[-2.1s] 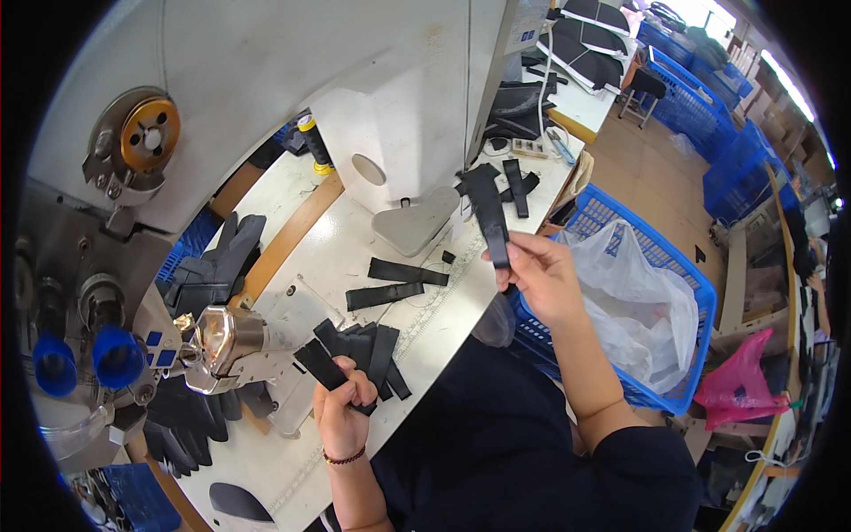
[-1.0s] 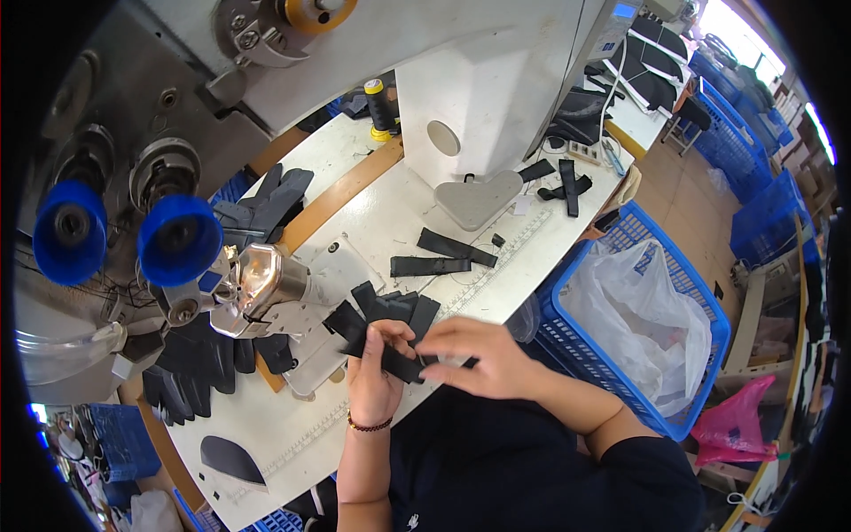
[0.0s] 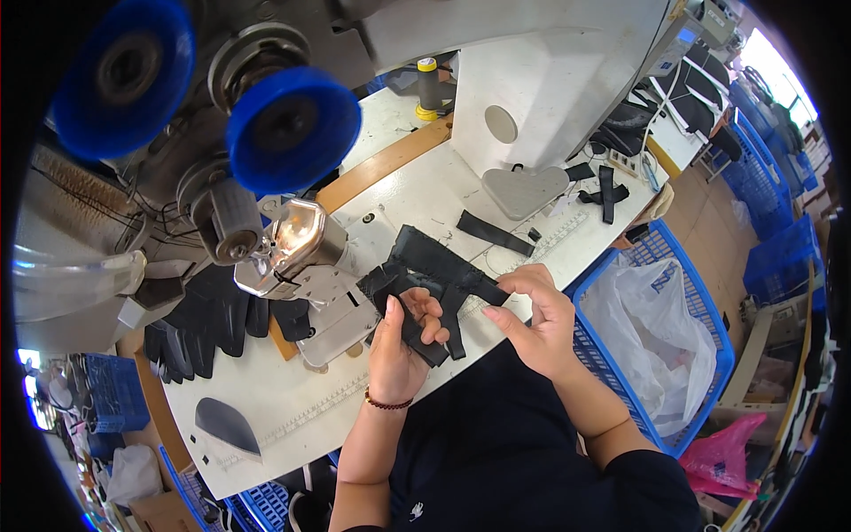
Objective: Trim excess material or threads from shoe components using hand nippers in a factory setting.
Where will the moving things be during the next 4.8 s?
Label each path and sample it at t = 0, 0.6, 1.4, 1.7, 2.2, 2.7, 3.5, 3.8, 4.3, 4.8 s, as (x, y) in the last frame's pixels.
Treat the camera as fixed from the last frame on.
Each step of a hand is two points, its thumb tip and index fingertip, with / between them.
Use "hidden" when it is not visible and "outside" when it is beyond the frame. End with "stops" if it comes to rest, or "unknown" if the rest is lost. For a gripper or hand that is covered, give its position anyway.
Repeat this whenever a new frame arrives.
small bunch of black strips: (399, 309) (408, 307) (501, 261) (546, 222) stops
black strip: (448, 266) (415, 301) hidden hidden hidden hidden hidden hidden hidden hidden
large bunch of black strips: (445, 299) (445, 299) (445, 299) (445, 299) (419, 304) (408, 305) (409, 307) (390, 314) (387, 310) (393, 304)
left hand: (390, 299)/(427, 295) (402, 305)/(444, 292) (387, 304)/(371, 276) (439, 329)/(401, 290) (420, 323)/(417, 300) (349, 294)/(377, 277) (409, 300)/(435, 291) (340, 313)/(363, 320) (381, 315)/(369, 297) (396, 314)/(376, 287)
right hand: (489, 313)/(502, 291) (441, 349)/(455, 338) (523, 294)/(538, 291) (536, 259)/(543, 245) (470, 333)/(475, 317) (486, 317)/(487, 289) (455, 333)/(460, 310) (451, 315)/(449, 289) (441, 319)/(422, 296) (416, 287)/(407, 270)

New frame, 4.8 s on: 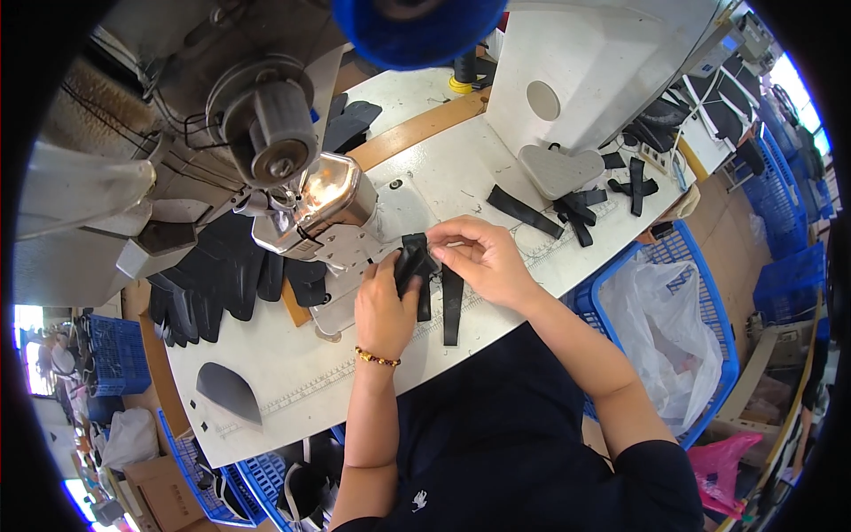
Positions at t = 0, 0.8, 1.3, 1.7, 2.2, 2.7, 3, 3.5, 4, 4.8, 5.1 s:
large bunch of black strips: (419, 273) (423, 283) (420, 288) (424, 287) (431, 287) (429, 288) (425, 289) (421, 291) (407, 294) stops
black strip: hidden (590, 196) (590, 196) (590, 196) (632, 202) (629, 195) (635, 198) (625, 202) stops
black strip: (581, 231) (581, 231) (581, 231) (581, 231) (581, 231) (581, 231) (581, 231) (581, 231) (572, 220) (577, 222) (587, 213)
left hand: (416, 285)/(398, 256) (429, 304)/(398, 257) (428, 319)/(409, 262) (439, 292)/(425, 258) (444, 293)/(435, 266) (457, 299)/(450, 273) (460, 301)/(453, 273) (464, 304)/(456, 277) outside/(389, 318) unknown
right hand: (441, 258)/(433, 240) (450, 324)/(447, 310) (629, 211)/(653, 201) (621, 211)/(629, 192) (649, 222)/(651, 201) (650, 224)/(656, 208) (648, 229)/(656, 215) (597, 242)/(612, 224) (563, 242)/(573, 220) (591, 254)/(601, 243) (594, 242)/(600, 229)

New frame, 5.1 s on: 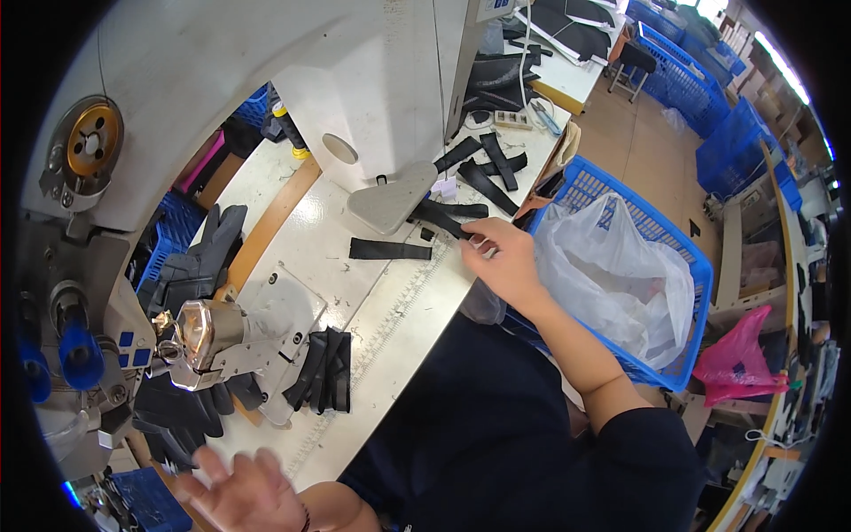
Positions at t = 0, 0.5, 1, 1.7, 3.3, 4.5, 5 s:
black strip: (445, 222) (441, 251) (392, 346) (385, 361) (376, 388) (498, 158) (495, 161)
left hand: outside/(170, 455) (380, 395)/(370, 352) (404, 385)/(394, 348) (396, 393)/(383, 358) (405, 402)/(391, 375) (378, 378)/(370, 358) (377, 363)/(375, 349)
right hand: (469, 245)/(470, 228) (490, 255)/(478, 261) (460, 341)/(450, 331) (462, 350)/(450, 342) (437, 343)/(424, 352) (515, 185)/(524, 175) (497, 226)/(504, 206)

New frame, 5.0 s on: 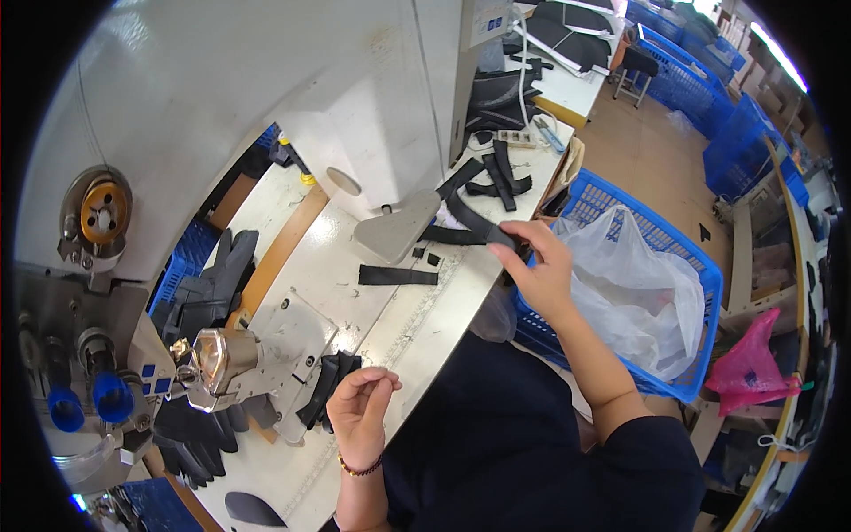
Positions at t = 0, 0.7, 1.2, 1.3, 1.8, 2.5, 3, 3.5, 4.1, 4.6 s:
black strip: (479, 223) (386, 343) (361, 372) (359, 375) (366, 378) (368, 386) (389, 371) (390, 381) (398, 378) (403, 375)
left hand: (386, 386)/(383, 373) (385, 392)/(375, 356) (388, 401)/(368, 358) (382, 400)/(361, 354) (355, 382)/(365, 385) (361, 388)/(373, 392) (414, 413)/(428, 401) (426, 424)/(438, 410) (436, 428)/(445, 420) (444, 433)/(432, 374)
right hand: (499, 249)/(506, 229) (422, 338)/(407, 352) (402, 369)/(389, 383) (400, 372)/(387, 389) (405, 390)/(407, 395) (407, 361)/(410, 373) (359, 323)/(359, 322) (349, 341)/(347, 338) (361, 329)/(358, 331) (369, 314)/(371, 328)

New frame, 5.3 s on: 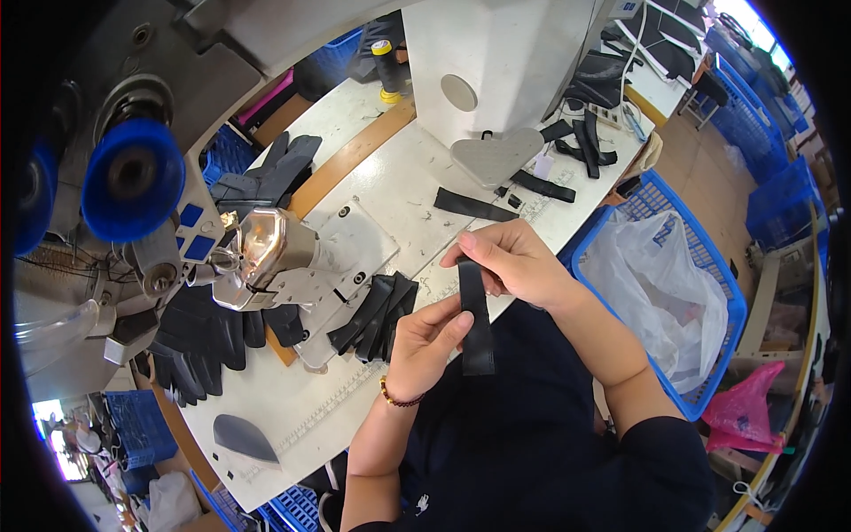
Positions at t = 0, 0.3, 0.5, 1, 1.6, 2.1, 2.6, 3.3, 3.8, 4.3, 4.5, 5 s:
black strip: (475, 318) (460, 319) (460, 321) (473, 302) (447, 288) (441, 327) (473, 324) (451, 321) (435, 317) (519, 307) (528, 298) (502, 314)
hand nippers: (633, 124) (633, 124) (633, 124) (633, 124) (633, 124) (633, 124) (633, 124) (628, 118) (655, 202) (615, 335) (636, 332) (668, 321)
blue basket with white plastic bag: (657, 290) (657, 290) (657, 290) (657, 290) (657, 290) (657, 290) (657, 290) (657, 290) (657, 290) (662, 283) (671, 279) (686, 273)
left hand: (463, 318)/(474, 298) (461, 315)/(468, 302) (459, 315)/(467, 305) (484, 346)/(485, 310) (427, 312)/(420, 291) (409, 300)/(421, 297) (446, 313)/(458, 305) (434, 306)/(443, 295) (429, 298)/(425, 287) (517, 296)/(511, 286) (525, 287)/(520, 276) (501, 309)/(495, 287)
right hand: (469, 231)/(451, 267) (471, 245)/(448, 265) (461, 288)/(456, 269) (473, 256)/(481, 269) (491, 271)/(505, 287) (472, 365)/(477, 356) (472, 318)/(470, 299) (631, 131)/(632, 124) (651, 211)/(649, 204) (624, 336)/(626, 334) (644, 332)/(646, 330) (662, 325)/(674, 320)

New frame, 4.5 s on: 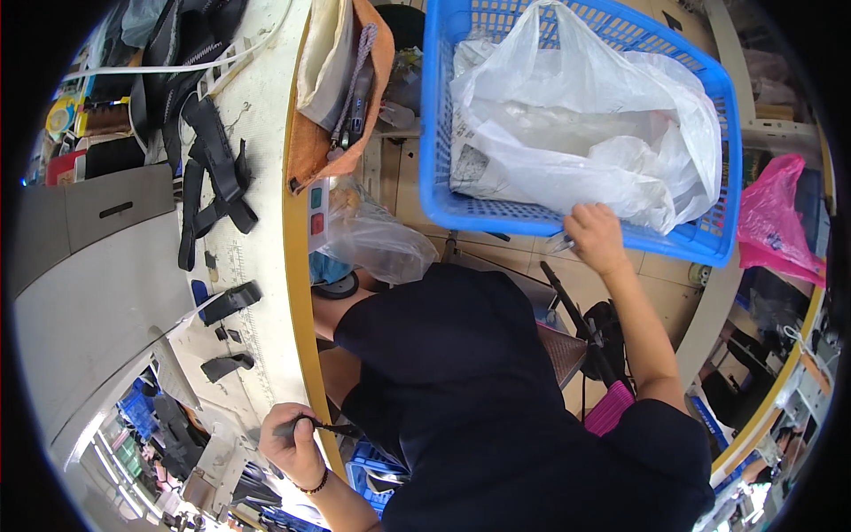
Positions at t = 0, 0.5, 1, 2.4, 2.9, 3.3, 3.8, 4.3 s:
black strip: (316, 424) (317, 435) (365, 461) (278, 500) (268, 495) (281, 508) (292, 513) (297, 507)
hand nippers: (560, 242) (609, 189) (403, 371) outside outside outside outside outside
blue basket with white plastic bag: (582, 126) (604, 101) (578, 154) stops
left hand: (306, 419)/(296, 409) (314, 431)/(297, 415) (378, 460)/(362, 438) (274, 498)/(240, 486) (272, 493)/(240, 487) (272, 503)/(239, 491) (275, 507)/(246, 488) (276, 501)/(248, 479)
right hand: (575, 230)/(575, 228) (605, 193)/(620, 181) (399, 364)/(397, 341) (284, 504)/(257, 502) (277, 488)/(257, 497) (263, 503)/(254, 497) (280, 495)/(264, 500) (283, 489)/(260, 499)

